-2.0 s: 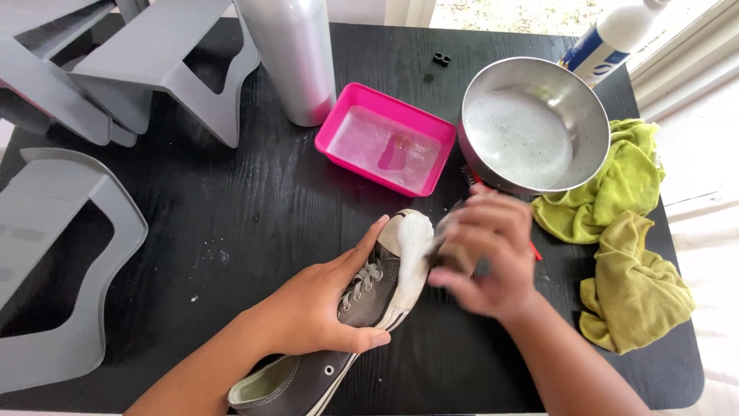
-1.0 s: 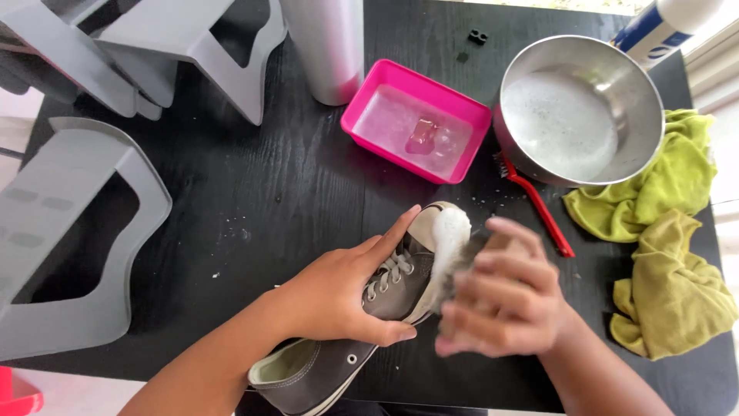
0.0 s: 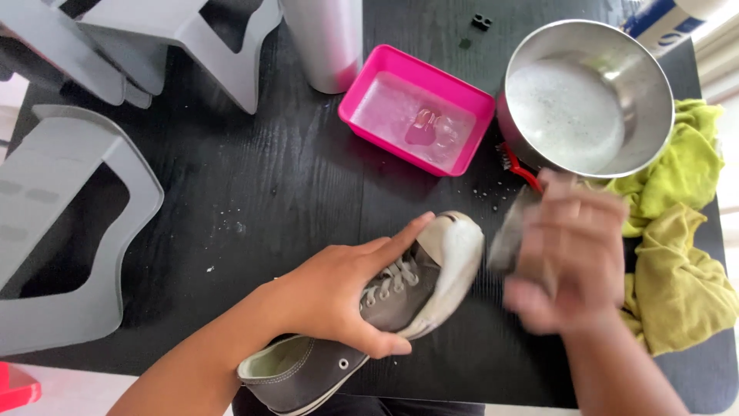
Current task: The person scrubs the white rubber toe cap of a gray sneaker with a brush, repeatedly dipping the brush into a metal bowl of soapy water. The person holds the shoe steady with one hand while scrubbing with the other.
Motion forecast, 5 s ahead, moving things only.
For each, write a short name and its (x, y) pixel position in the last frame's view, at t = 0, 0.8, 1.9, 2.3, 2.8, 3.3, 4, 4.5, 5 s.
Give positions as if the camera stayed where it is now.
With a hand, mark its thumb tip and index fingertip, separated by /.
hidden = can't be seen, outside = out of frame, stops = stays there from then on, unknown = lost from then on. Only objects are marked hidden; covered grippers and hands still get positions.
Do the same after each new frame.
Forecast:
wooden scrub brush: (520, 237) (505, 255) (479, 285) (473, 289) (477, 254) (524, 223) (491, 236) (527, 226) (552, 220)
right hand: (500, 296)/(514, 243) (491, 317)/(499, 274) (472, 345)/(476, 325) (450, 346)/(461, 341) (448, 324)/(468, 310) (480, 279)/(506, 261) (464, 304)/(485, 273) (493, 291)/(516, 252) (531, 268)/(565, 208)

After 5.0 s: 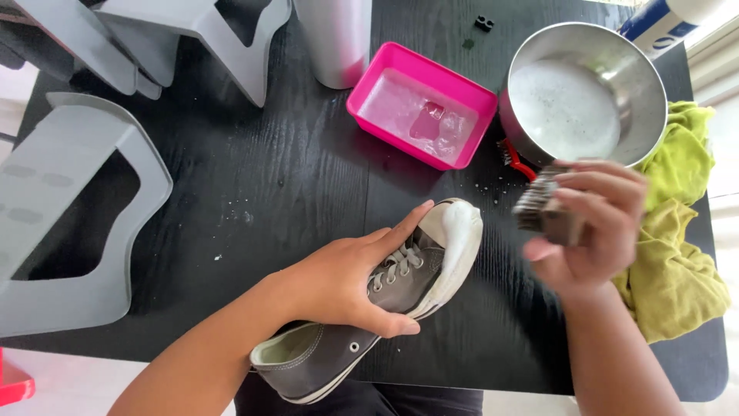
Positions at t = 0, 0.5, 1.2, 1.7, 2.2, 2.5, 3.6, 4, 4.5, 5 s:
wooden scrub brush: (551, 208) (585, 192) (561, 110) (588, 92) (576, 93) (607, 73) (602, 78) (578, 95) (577, 94) (571, 102)
right hand: (531, 253)/(563, 197) (568, 182)/(616, 170) (574, 117)/(565, 96) (581, 115)/(584, 69) (577, 115)/(585, 75) (590, 89)/(611, 38) (611, 73)/(613, 38) (588, 92)/(589, 57) (572, 108)/(572, 79) (567, 111)/(570, 80)

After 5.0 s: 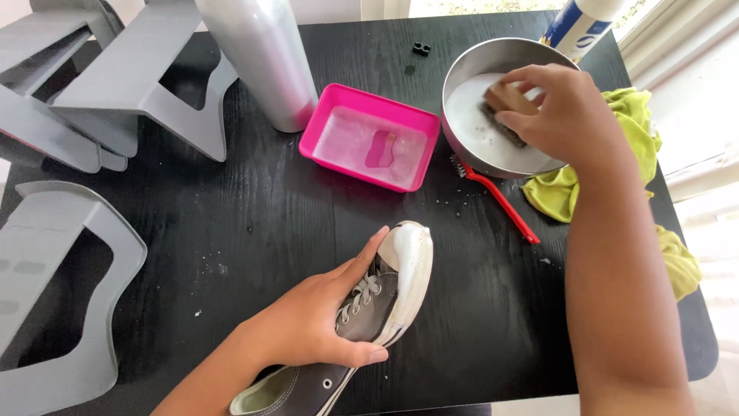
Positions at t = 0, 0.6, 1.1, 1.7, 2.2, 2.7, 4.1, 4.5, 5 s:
wooden scrub brush: (507, 110) (528, 92) (521, 97) (514, 95) (518, 93) (523, 85) (466, 116) (485, 101) (481, 110)
right hand: (505, 119)/(502, 90) (520, 96)/(523, 65) (513, 95)/(515, 75) (510, 101)/(510, 72) (525, 85)/(521, 66) (515, 104)/(526, 55) (459, 114)/(470, 82) (472, 111)/(478, 81) (471, 113)/(480, 85)

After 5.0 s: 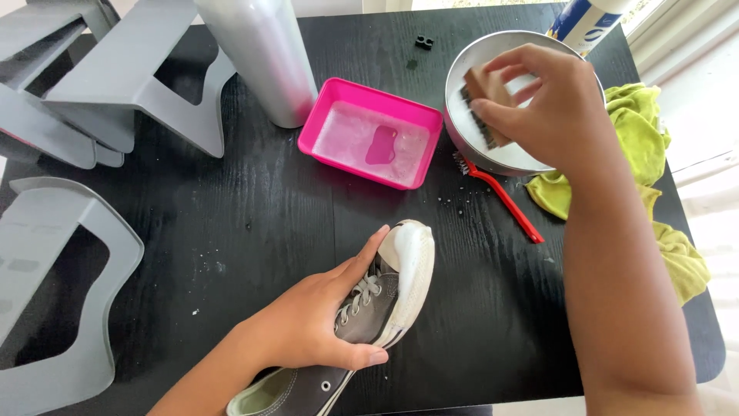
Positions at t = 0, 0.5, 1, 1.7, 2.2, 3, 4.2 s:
wooden scrub brush: (486, 104) (475, 114) (407, 92) (372, 138) (374, 139) (385, 103) (381, 95)
right hand: (476, 108)/(485, 78) (473, 115)/(481, 84) (421, 111)/(411, 84) (377, 149)/(357, 128) (375, 148)/(363, 121) (386, 93)/(404, 63) (396, 115)/(384, 59)

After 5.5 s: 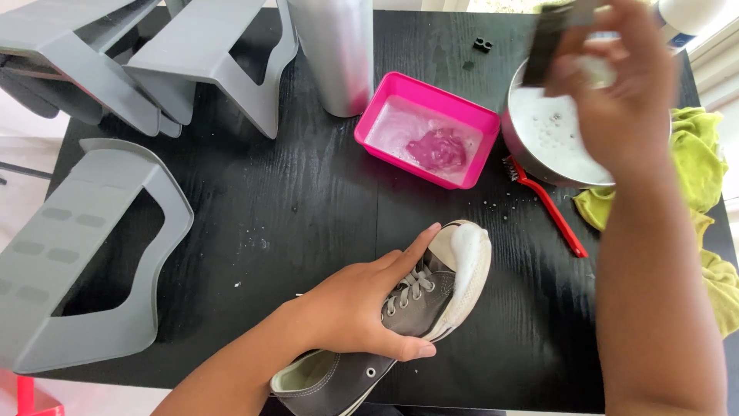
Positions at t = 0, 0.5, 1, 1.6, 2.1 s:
wooden scrub brush: (557, 42) (593, 70) (579, 89) (582, 87) (573, 85)
right hand: (565, 65)/(579, 16) (601, 75)/(604, 32) (595, 96)/(588, 53) (599, 97)/(590, 55) (593, 92)/(586, 49)

